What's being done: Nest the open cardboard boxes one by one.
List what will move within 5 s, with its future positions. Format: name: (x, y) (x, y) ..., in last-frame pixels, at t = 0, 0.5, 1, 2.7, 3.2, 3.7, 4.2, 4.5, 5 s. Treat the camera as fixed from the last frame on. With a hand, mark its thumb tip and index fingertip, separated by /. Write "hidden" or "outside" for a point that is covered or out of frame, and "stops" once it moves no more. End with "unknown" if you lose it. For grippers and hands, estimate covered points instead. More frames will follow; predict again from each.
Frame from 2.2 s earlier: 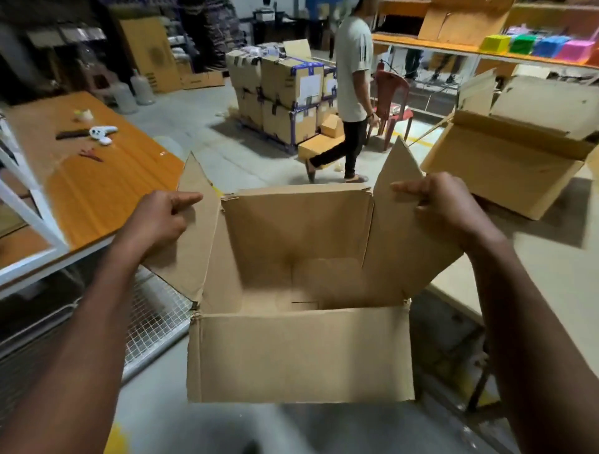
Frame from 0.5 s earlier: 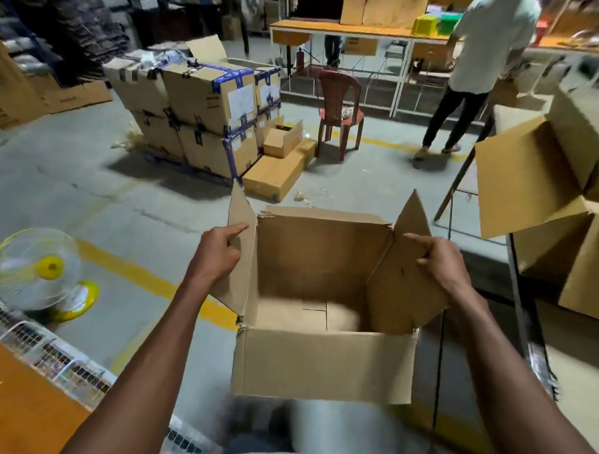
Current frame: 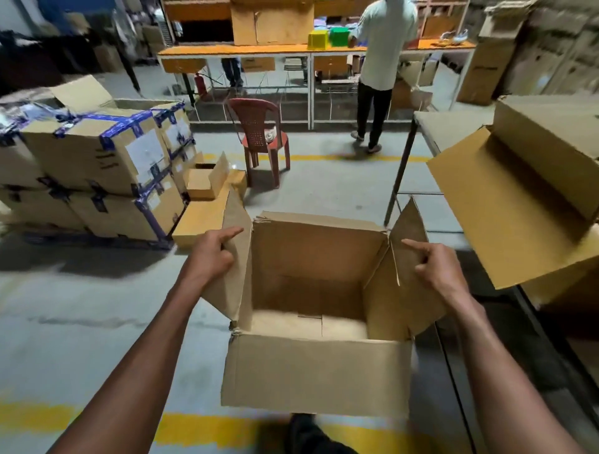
medium creased cardboard box: (320, 300) (326, 226) (323, 217) hidden hidden hidden outside outside outside
left hand: (219, 254)/(240, 225) (262, 165)/(281, 151) (287, 140)/(308, 136) unknown
right hand: (422, 269)/(406, 240) (407, 214)/(402, 192) (369, 213)/(381, 196) unknown

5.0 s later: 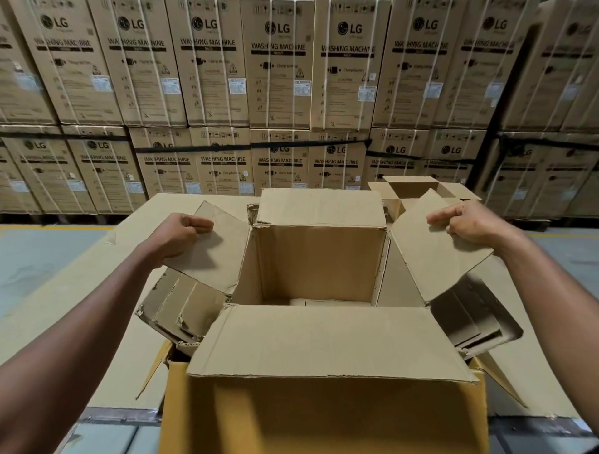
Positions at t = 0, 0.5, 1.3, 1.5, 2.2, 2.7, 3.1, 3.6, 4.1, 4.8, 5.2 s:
medium creased cardboard box: (323, 286) (323, 283) (329, 274) stops
left hand: (194, 240)/(213, 227) (182, 255)/(202, 239) (247, 238)/(269, 223) (300, 248)/(326, 230) outside outside outside outside (584, 257)/(578, 249) (489, 192)/(485, 185) (464, 186)/(461, 180)
right hand: (458, 229)/(429, 221) (468, 252)/(447, 239) (475, 301)/(468, 281) (518, 346)/(511, 320) outside outside outside outside outside (491, 192)/(488, 184) (472, 187)/(469, 180)

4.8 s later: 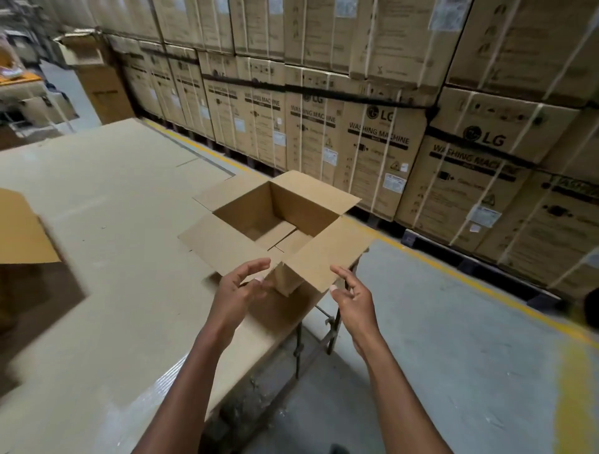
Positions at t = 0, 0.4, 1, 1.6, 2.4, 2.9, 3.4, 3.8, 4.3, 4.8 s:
small brown cardboard box: (278, 229) (278, 229) (277, 234) (284, 242) (283, 240) (283, 243) (248, 272) (205, 359) outside hidden
left hand: (263, 281)/(270, 262) (258, 240)/(265, 225) (232, 187)/(239, 181) (208, 192)/(210, 187) (182, 211)/(201, 191) (194, 208)/(212, 201) (142, 270)/(150, 250) outside unknown
right hand: (331, 287)/(328, 265) (332, 254)/(331, 235) (333, 248)/(334, 232) (352, 231)/(345, 218) (347, 199)/(328, 190) (347, 204)/(330, 196) (310, 208)/(287, 201) (260, 250)/(235, 253) outside unknown

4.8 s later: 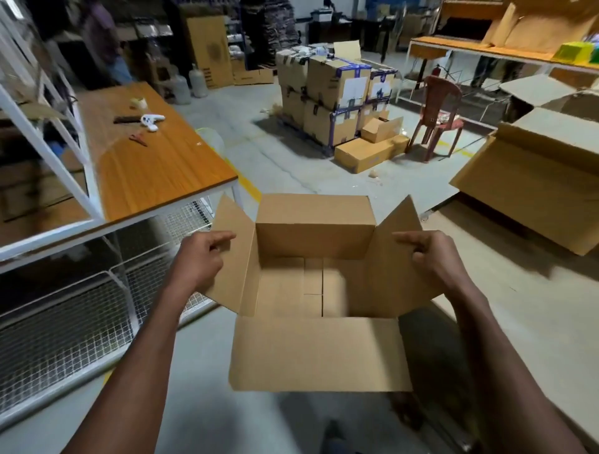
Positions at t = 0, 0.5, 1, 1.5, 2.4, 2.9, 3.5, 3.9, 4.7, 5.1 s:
small brown cardboard box: (318, 286) (297, 191) (319, 148) (349, 122) (390, 92) (420, 86) (432, 77) (446, 46) (522, 7) (569, 14)
left hand: (211, 253)/(231, 231) (228, 167)/(242, 156) (276, 121)/(290, 117) (324, 96)/(336, 93) (385, 72)/(396, 71) (434, 65)/(443, 66) (460, 57)/(466, 58) (480, 25)/(486, 21) outside outside
right hand: (420, 252)/(396, 234) (370, 176)/(355, 163) (372, 143)/(369, 133) (391, 126)/(392, 117) (416, 99)/(422, 94) (429, 92)/(441, 88) (428, 77)/(441, 74) (435, 36)/(449, 29) outside outside

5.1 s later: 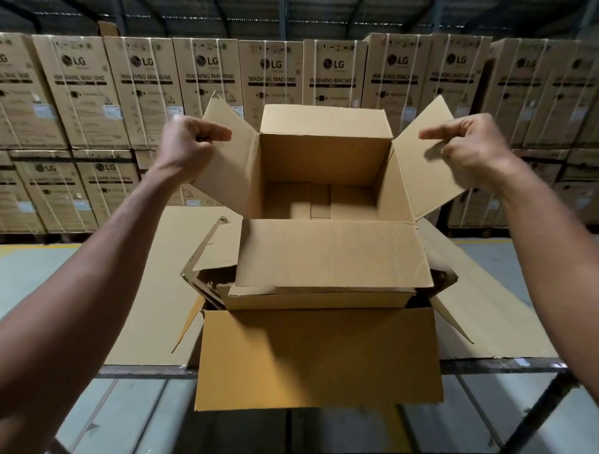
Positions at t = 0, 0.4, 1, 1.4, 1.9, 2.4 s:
small brown cardboard box: (328, 192) (312, 201) (315, 242) (316, 246) (314, 249) (312, 249)
left hand: (202, 143)/(227, 128) (221, 160)/(241, 150) (246, 212)/(261, 208) (254, 235)/(265, 231) (259, 246)/(270, 248) (256, 251)/(263, 252)
right hand: (446, 154)/(422, 132) (407, 172)/(386, 158) (385, 212)/(367, 208) (373, 234)/(361, 232) (364, 244)/(355, 244) (364, 255)/(359, 251)

